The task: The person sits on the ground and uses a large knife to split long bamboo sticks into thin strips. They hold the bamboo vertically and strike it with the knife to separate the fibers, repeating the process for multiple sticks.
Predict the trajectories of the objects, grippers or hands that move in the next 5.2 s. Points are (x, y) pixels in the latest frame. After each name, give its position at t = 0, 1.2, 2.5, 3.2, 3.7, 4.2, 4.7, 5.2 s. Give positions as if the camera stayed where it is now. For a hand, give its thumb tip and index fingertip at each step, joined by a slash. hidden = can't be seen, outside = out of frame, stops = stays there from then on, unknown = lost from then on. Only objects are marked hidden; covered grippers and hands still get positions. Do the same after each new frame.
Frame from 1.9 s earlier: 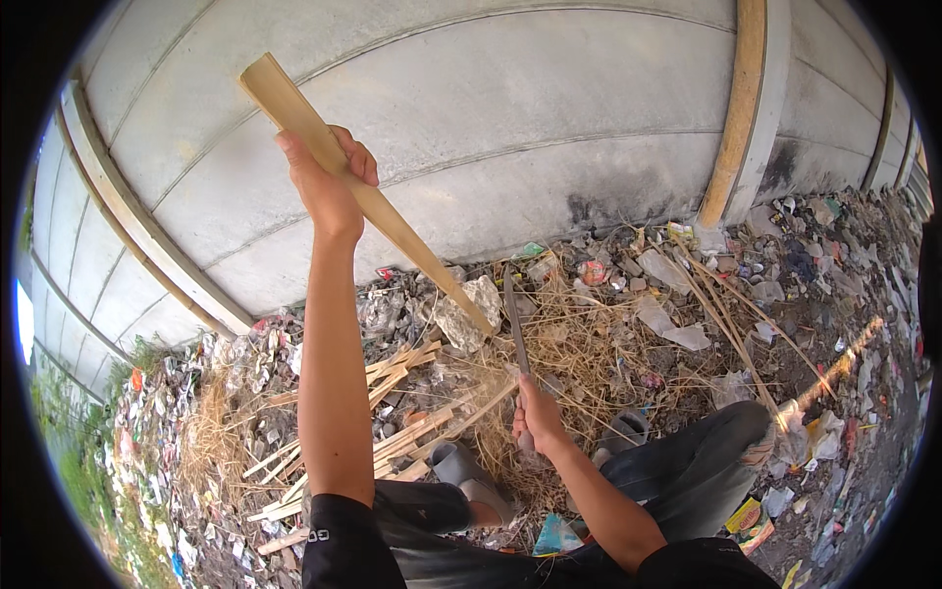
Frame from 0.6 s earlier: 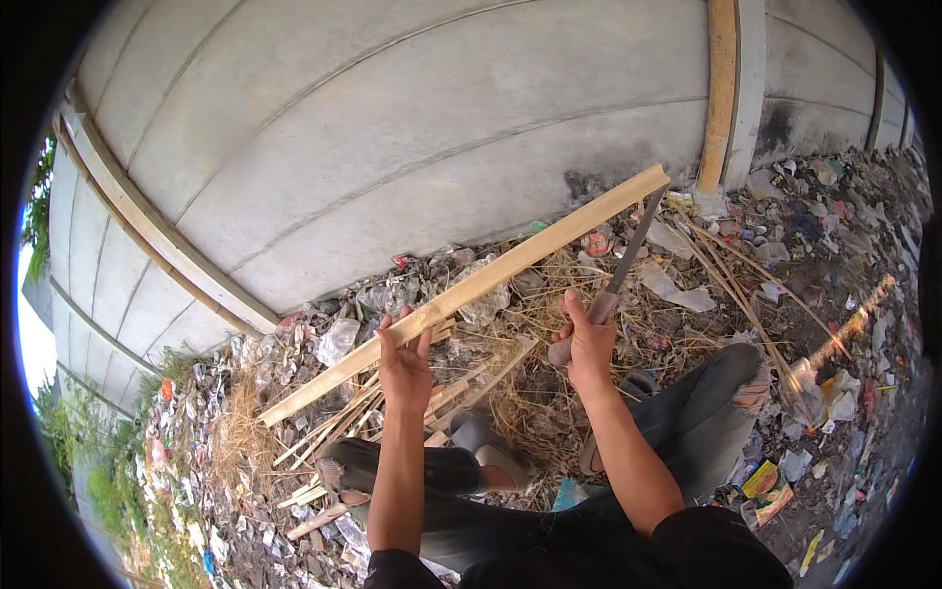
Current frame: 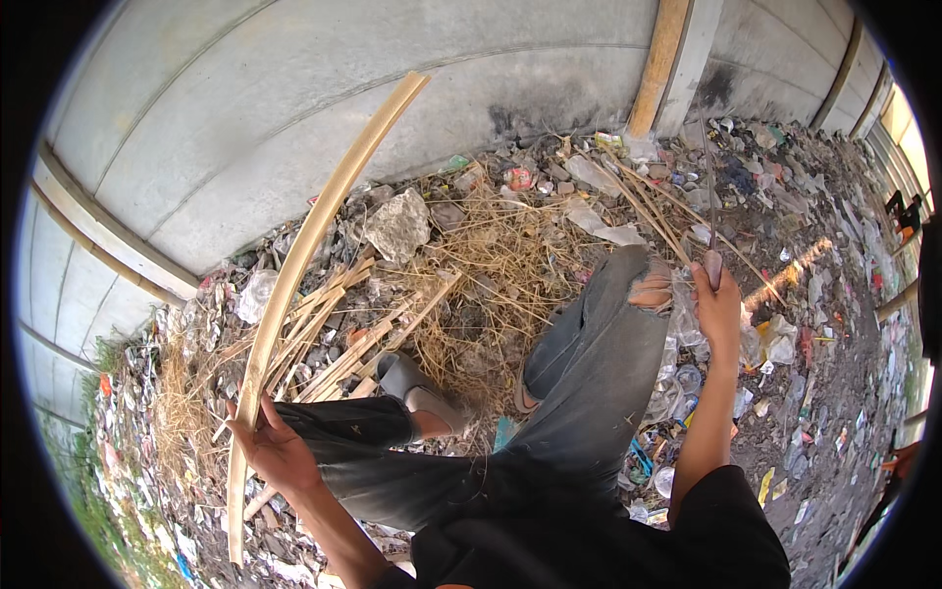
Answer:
long split bamboo slat: (287, 287) (475, 362) (460, 401) (361, 369) (396, 374) (386, 373) (315, 418) (262, 423)
large dark-bladed knife: (712, 214) (612, 375) stops
blue utility cutter: (640, 455) (640, 455) (661, 433) (476, 391) (503, 390) (474, 323) (359, 432) (325, 448)
left hand: (228, 424)/(233, 395) (398, 469)/(425, 444) (460, 438)/(442, 414) (378, 411)/(369, 393) (403, 413)/(398, 399) (413, 418)/(408, 409) (352, 429)/(336, 437) (313, 444)/(297, 452)
right hand: (695, 270)/(696, 283) (472, 338)/(465, 331) (653, 444)/(663, 437) (483, 408)/(489, 397) (501, 417)/(493, 394) (476, 326)/(475, 311) (425, 462)/(416, 418) (441, 455)/(431, 450)

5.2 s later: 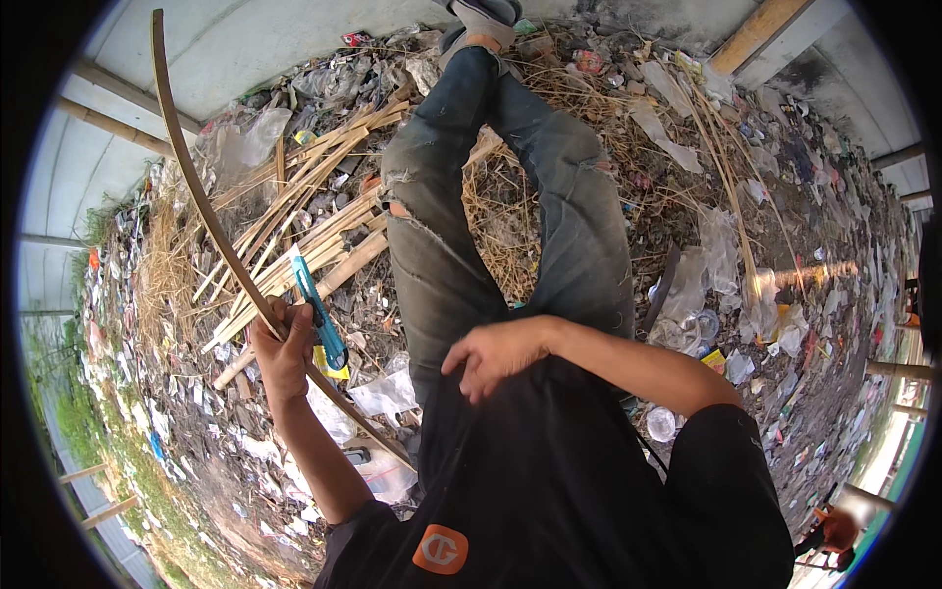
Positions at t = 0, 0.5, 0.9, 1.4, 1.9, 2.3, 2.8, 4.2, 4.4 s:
long split bamboo slat: (243, 277) (260, 274) (255, 262) (267, 236) (258, 240) (235, 221) (212, 252) (413, 196) (481, 172)
blue utility cutter: (318, 312) (326, 297) (329, 296) (349, 289) (332, 270) (318, 244) (295, 248) (464, 304) (509, 313)
left hand: (304, 307)/(282, 317) (314, 294)/(290, 306) (315, 288)/(291, 303) (329, 279)/(300, 289) (316, 269)/(286, 282) (303, 241)/(273, 257) (272, 247)/(243, 267) (453, 290)/(427, 304) (494, 298)/(473, 286)
right hand: (463, 339)/(448, 330) (486, 204)/(495, 161) (602, 192)/(600, 173) (611, 139)/(624, 111) (629, 103)/(650, 87) (435, 252)/(416, 216) (481, 229)/(459, 199) (581, 224)/(579, 201) (494, 267)/(475, 271)

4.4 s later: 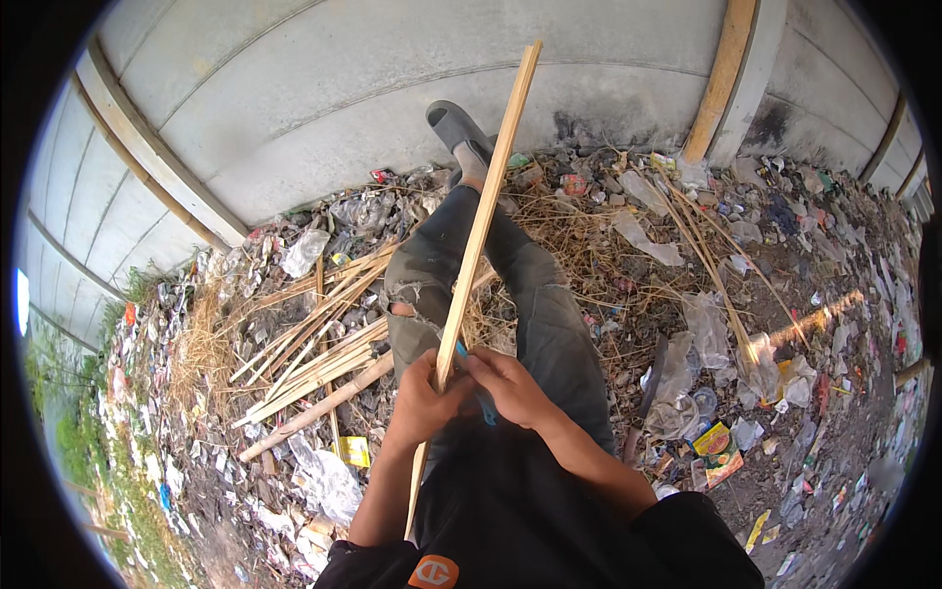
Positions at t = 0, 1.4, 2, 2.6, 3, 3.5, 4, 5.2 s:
long split bamboo slat: (462, 292) (427, 280) (434, 224) (464, 243) (452, 259) (426, 226) (447, 229) (458, 230)
blue utility cutter: (477, 383) hidden (460, 254) (529, 152) (646, 116) (477, 222) (471, 238) (475, 263)
left hand: (473, 379)/(460, 372) (426, 331)/(432, 320) (435, 266)/(431, 272) (452, 293)/(444, 299) (439, 323)/(437, 321) (438, 253)/(432, 257) (454, 261)/(442, 260) (463, 276)/(456, 268)
right hand: (472, 357)/(463, 363) outside (450, 260)/(475, 255) (515, 157)/(538, 173) (638, 108)/(650, 134) (465, 220)/(495, 230) (460, 243)/(491, 240) (465, 266)/(497, 269)

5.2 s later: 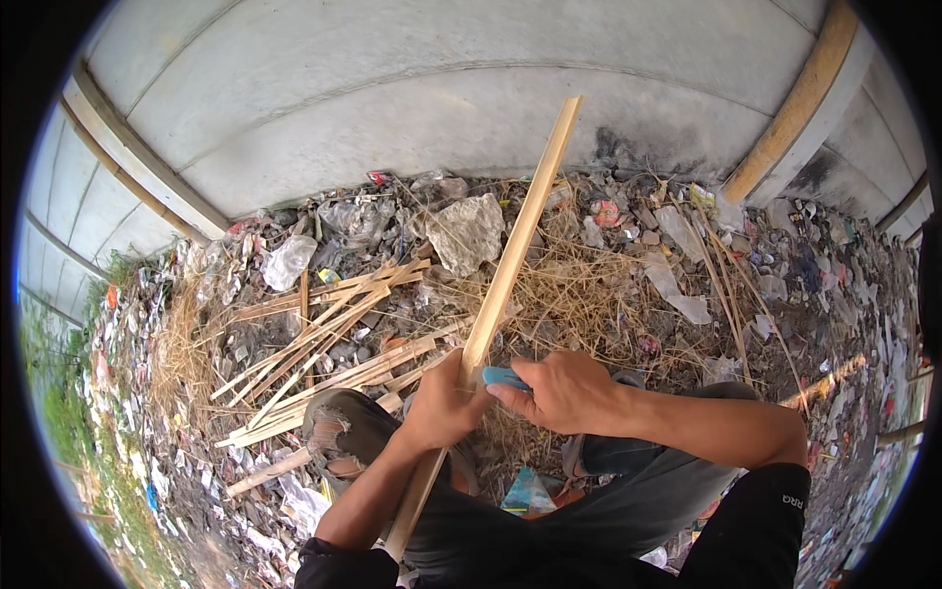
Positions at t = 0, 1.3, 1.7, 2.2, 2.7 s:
long split bamboo slat: (487, 320) (511, 354) (502, 360) (483, 335) (488, 338)
blue utility cutter: (509, 380) (615, 225) (614, 208) (597, 253) (507, 378)
left hand: (491, 389)/(481, 370) (489, 420)/(477, 405) (479, 433)/(464, 419) (479, 407)/(474, 407) (487, 384)/(487, 388)
right hand: (498, 391)/(535, 386) (593, 236)/(610, 264) (613, 214)/(624, 249) (586, 259)/(608, 282) (496, 387)/(527, 379)

